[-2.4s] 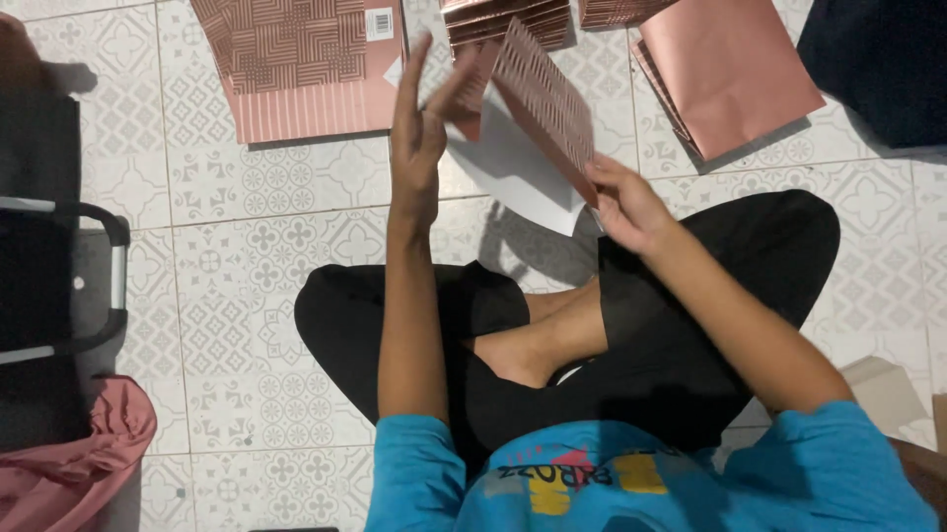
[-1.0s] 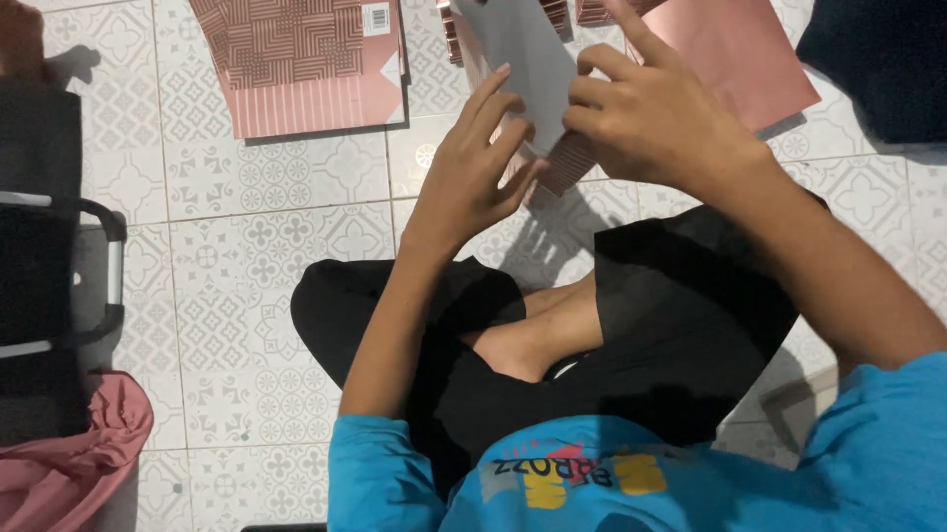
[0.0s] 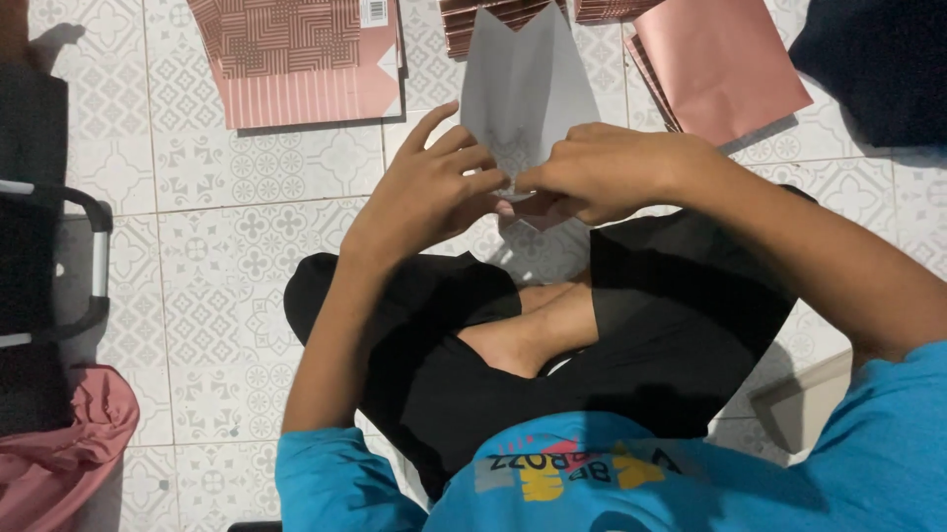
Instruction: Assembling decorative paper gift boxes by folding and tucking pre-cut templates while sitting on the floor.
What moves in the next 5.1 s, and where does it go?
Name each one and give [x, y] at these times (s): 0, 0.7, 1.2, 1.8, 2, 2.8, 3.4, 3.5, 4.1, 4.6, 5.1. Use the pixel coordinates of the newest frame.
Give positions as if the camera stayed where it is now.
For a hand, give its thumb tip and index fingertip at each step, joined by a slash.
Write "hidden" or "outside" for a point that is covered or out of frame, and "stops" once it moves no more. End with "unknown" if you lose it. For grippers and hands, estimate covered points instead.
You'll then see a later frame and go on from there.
left hand: [501, 201]/[499, 184] [489, 161]/[512, 148] [524, 202]/[530, 157] [530, 194]/[535, 163] [531, 194]/[532, 167] [523, 197]/[536, 172] [534, 198]/[519, 182] [532, 197]/[515, 182] [530, 200]/[544, 190] [540, 194]/[526, 169] [523, 189]/[519, 185]
right hand: [559, 219]/[548, 208] [595, 176]/[545, 123] [578, 190]/[509, 103] [561, 178]/[485, 116] [553, 182]/[479, 139] [579, 171]/[534, 105] [578, 184]/[589, 167] [577, 182]/[586, 170] [563, 199]/[552, 191] [550, 194]/[545, 187] [564, 168]/[544, 164]

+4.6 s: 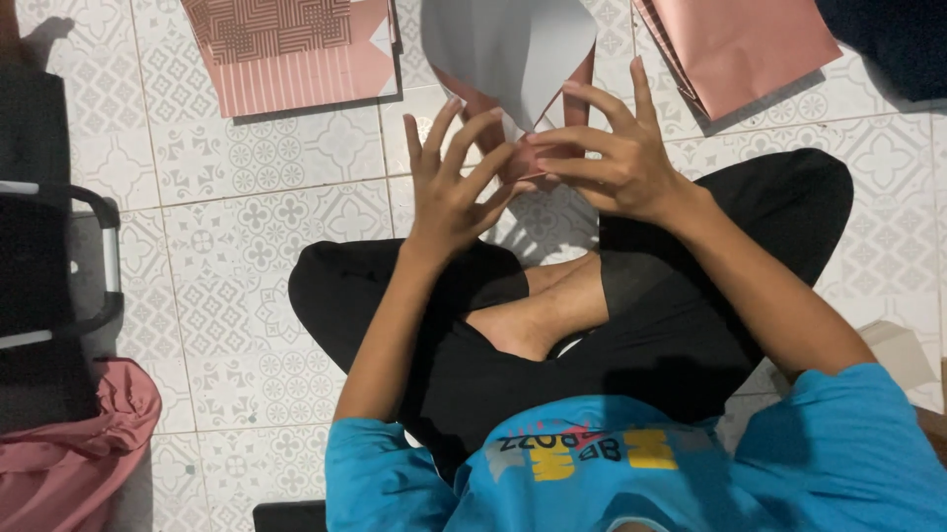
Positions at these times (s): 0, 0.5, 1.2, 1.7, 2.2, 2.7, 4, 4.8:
left hand: [533, 174]/[516, 148] [514, 170]/[510, 166] [501, 156]/[503, 133] [506, 148]/[506, 128] [506, 152]/[509, 125] [485, 137]/[496, 83] [470, 145]/[483, 110] [503, 161]/[519, 146]
right hand: [545, 172]/[540, 166] [560, 144]/[537, 142] [547, 152]/[532, 157] [521, 160]/[525, 159] [526, 158]/[524, 155] [525, 161]/[523, 161] [575, 176]/[554, 144] [521, 167]/[519, 153]

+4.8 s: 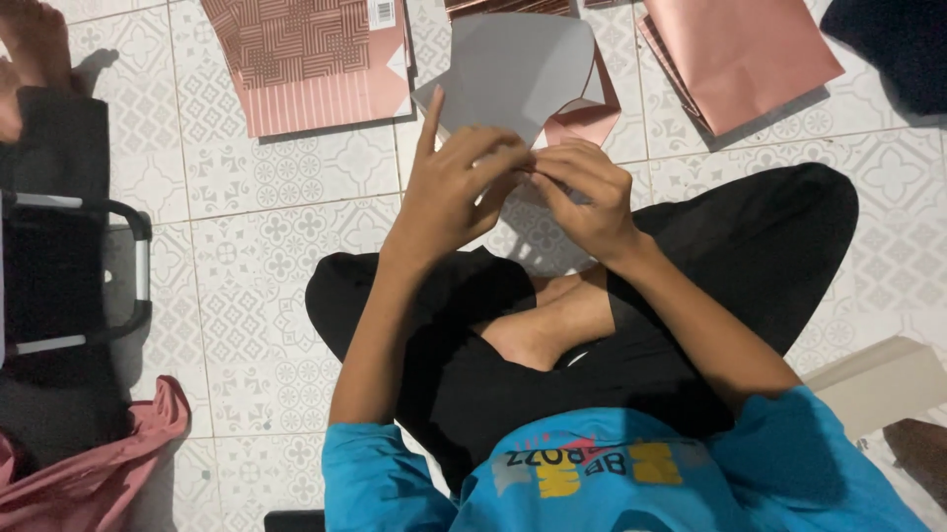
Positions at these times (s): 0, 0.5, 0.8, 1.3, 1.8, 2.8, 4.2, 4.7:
rose-gold patterned paper gift bag with white inside: [521, 96] [499, 92] [483, 97] [481, 111] [468, 129] [536, 105] stops
left hand: [514, 174]/[528, 160] [519, 161]/[510, 169] [522, 173]/[517, 168] [509, 165]/[506, 176] [500, 164]/[495, 181] [526, 196]/[530, 211] [517, 195]/[518, 187] [520, 190]/[519, 185]
right hand: [531, 180]/[529, 166] [534, 173]/[532, 165] [532, 175]/[534, 172] [527, 179]/[529, 178] [549, 172]/[549, 173] [579, 199]/[577, 192] [563, 168]/[545, 164] [546, 181]/[546, 169]

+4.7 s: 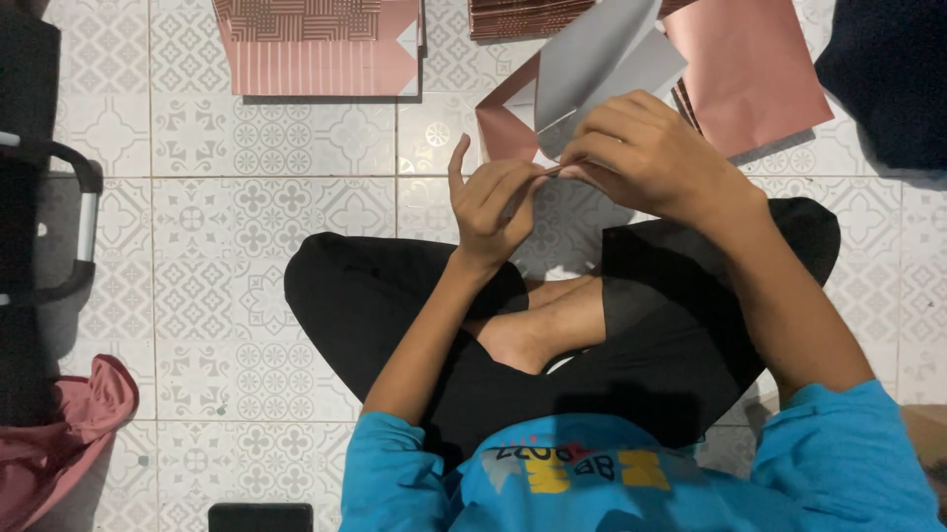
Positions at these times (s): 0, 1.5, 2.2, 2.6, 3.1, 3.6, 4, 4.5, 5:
left hand: [539, 175]/[541, 169] [555, 168]/[557, 156] [524, 180]/[515, 173] [526, 183]/[518, 178] [531, 182]/[529, 178] [536, 181]/[539, 177] [528, 179]/[533, 170] [523, 176]/[527, 183] [523, 177]/[522, 182]
right hand: [572, 168]/[576, 156] [581, 157]/[583, 150] [586, 148]/[593, 144] [590, 151]/[590, 144] [593, 160]/[582, 152] [567, 158]/[565, 152] [546, 164]/[550, 162] [532, 162]/[536, 160] [573, 136]/[583, 133]

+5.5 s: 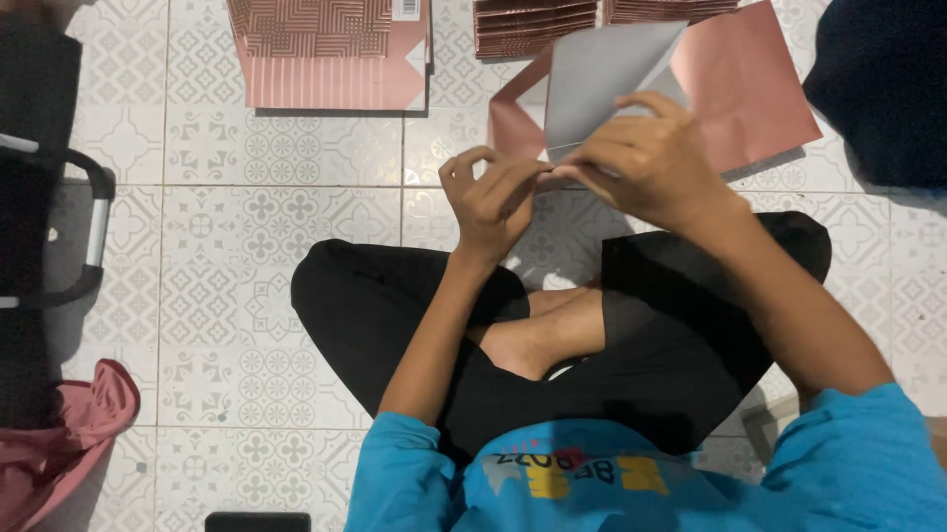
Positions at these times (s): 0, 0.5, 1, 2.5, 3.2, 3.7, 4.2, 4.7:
rose-gold patterned paper gift bag with white inside: [584, 100] [548, 140] [543, 136] [540, 148] [539, 138] stops
left hand: [536, 177]/[546, 165] [490, 86]/[492, 56] [532, 190]/[522, 170] [537, 220]/[529, 182] [530, 217]/[533, 203] [531, 219]/[540, 206] [544, 221]/[557, 202] [549, 212]/[541, 202]
right hand: [568, 159]/[578, 165] [644, 170]/[619, 158] [564, 212]/[552, 204] [582, 177]/[587, 173] [568, 211]/[561, 195] [571, 214]/[566, 205] [573, 211]/[566, 208] [580, 203]/[576, 203]

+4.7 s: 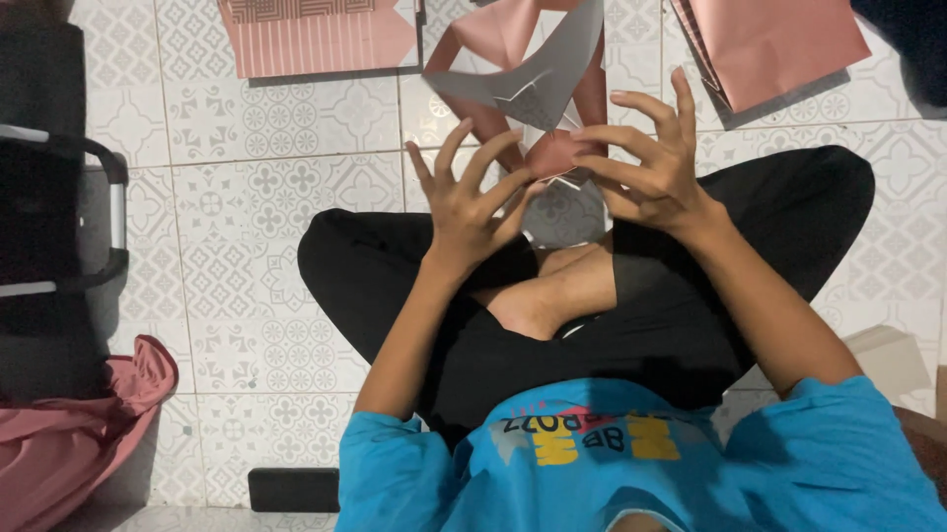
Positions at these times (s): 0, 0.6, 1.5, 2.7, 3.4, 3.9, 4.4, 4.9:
rose-gold patterned paper gift bag with white inside: [525, 89] [548, 88] [572, 82] [591, 63] [587, 56] [527, 64] [504, 73] [497, 69]
left hand: [543, 177]/[534, 166] [539, 181]/[544, 172] [530, 155]/[546, 97] [552, 145]/[552, 126] [545, 142]/[558, 139] [541, 137]/[538, 140] [536, 151]/[526, 154] [525, 163]/[526, 155]
right hand: [581, 163]/[576, 163] [546, 171]/[544, 170] [582, 163]/[571, 159] [565, 151]/[570, 137] [571, 159]/[580, 140] [565, 152]/[567, 132] [555, 161]/[554, 154] [551, 169]/[543, 160]

